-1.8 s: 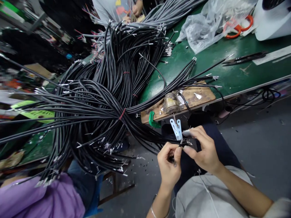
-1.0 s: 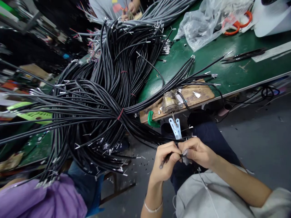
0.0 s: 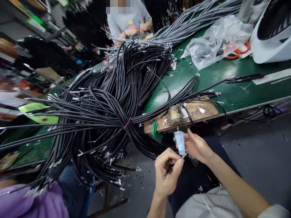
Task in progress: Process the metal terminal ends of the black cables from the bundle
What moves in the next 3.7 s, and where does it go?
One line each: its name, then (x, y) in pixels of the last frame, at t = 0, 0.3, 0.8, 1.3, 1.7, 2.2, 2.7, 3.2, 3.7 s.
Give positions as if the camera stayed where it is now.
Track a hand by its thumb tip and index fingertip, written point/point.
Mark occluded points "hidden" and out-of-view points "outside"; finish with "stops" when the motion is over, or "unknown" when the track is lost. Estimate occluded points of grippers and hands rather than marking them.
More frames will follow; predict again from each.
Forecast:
left hand: (182, 160)/(182, 167) (183, 163)/(185, 167) (184, 164)/(186, 166) (178, 160)/(179, 177) (187, 169)/(182, 177) (185, 168)/(183, 172) (180, 161)/(179, 167) (185, 170)/(183, 173) (150, 166)/(146, 162)
right hand: (187, 130)/(178, 142) (196, 143)/(193, 144) (185, 155)/(188, 167) (185, 156)/(181, 161) (183, 158)/(184, 161) (186, 167)/(187, 167) (180, 131)/(171, 140) (189, 136)/(182, 141) (190, 142)/(187, 140)

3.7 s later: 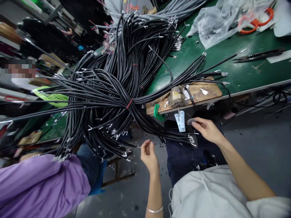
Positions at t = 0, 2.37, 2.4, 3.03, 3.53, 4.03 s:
right hand: (191, 124)/(188, 123) (164, 147)/(167, 144) (165, 148)/(167, 144) (166, 146)/(167, 140) (171, 143)/(167, 134) (189, 149)/(184, 144)

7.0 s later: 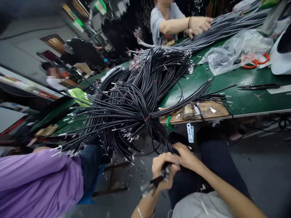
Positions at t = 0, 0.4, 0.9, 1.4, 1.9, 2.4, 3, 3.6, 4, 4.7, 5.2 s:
black cable bundle tied with a red band: (147, 119) (148, 118) (147, 119) (148, 119) (148, 118) (148, 118) (149, 118) (149, 117) (149, 118) (151, 116) (152, 115)
left hand: (178, 165)/(179, 166) (185, 161)/(189, 159) (189, 159)/(191, 161) (189, 154)/(189, 152) (187, 153)/(189, 157) (186, 149)/(188, 159) (189, 152)/(187, 154) (191, 149)/(190, 151) (189, 157)/(189, 159) (193, 157)/(194, 157) (195, 148)/(197, 148)
right hand: (171, 149)/(170, 149) (190, 160)/(189, 156) (191, 145)/(196, 155) (192, 145)/(193, 151) (193, 148)/(189, 146) (189, 150)/(189, 154) (189, 125)/(189, 136) (202, 126)/(193, 136) (193, 157)/(188, 150) (195, 128)/(193, 140) (195, 124)/(188, 132)

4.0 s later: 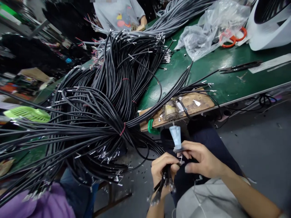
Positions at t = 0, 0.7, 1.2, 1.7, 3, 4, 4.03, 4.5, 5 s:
left hand: (179, 166)/(180, 166) (183, 167)/(184, 167) (183, 155)/(186, 155) (185, 164)/(190, 164) (181, 163)/(184, 163) (176, 159)/(179, 170) (176, 159)/(180, 169) (183, 163)/(184, 166) (179, 157)/(177, 158)
right hand: (183, 167)/(177, 157) (181, 130)/(182, 142) (180, 125)/(173, 135) (191, 163)/(187, 155) (185, 147)/(188, 154) (180, 158)/(180, 156) (179, 157)/(181, 157) (185, 160)/(185, 160) (175, 127)/(174, 139)

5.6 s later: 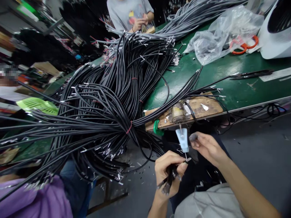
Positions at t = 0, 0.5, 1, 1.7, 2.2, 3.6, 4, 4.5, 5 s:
left hand: (186, 163)/(188, 163) (191, 161)/(194, 162) (191, 164)/(195, 158) (185, 159)/(187, 161) (189, 163)/(192, 165) (185, 159)/(184, 161) (186, 161)/(188, 163) (161, 174)/(170, 159) (187, 165)/(186, 163)
right hand: (197, 136)/(191, 140) (195, 164)/(199, 168) (195, 157)/(197, 160) (191, 151)/(188, 153) (192, 150)/(190, 144) (181, 131)/(179, 142) (194, 130)/(186, 139) (181, 171)/(179, 168) (190, 158)/(190, 167)

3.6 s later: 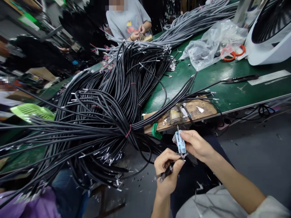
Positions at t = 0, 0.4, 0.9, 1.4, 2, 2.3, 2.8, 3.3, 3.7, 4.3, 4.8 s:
left hand: (183, 160)/(182, 162) (184, 162)/(186, 164) (160, 175)/(168, 160) (185, 166)/(185, 165) (185, 170)/(186, 173) (184, 168)/(185, 171) (182, 164)/(183, 165) (185, 164)/(186, 166) (183, 163)/(186, 168) (177, 160)/(181, 172) (189, 171)/(188, 177)
right hand: (179, 133)/(176, 144) (191, 131)/(183, 140) (180, 172)/(177, 170) (188, 159)/(188, 168) (184, 157)/(191, 165) (186, 151)/(189, 155) (184, 156)/(183, 159) (186, 159)/(188, 144) (188, 157)/(185, 148) (184, 164)/(188, 153) (191, 165)/(192, 177)

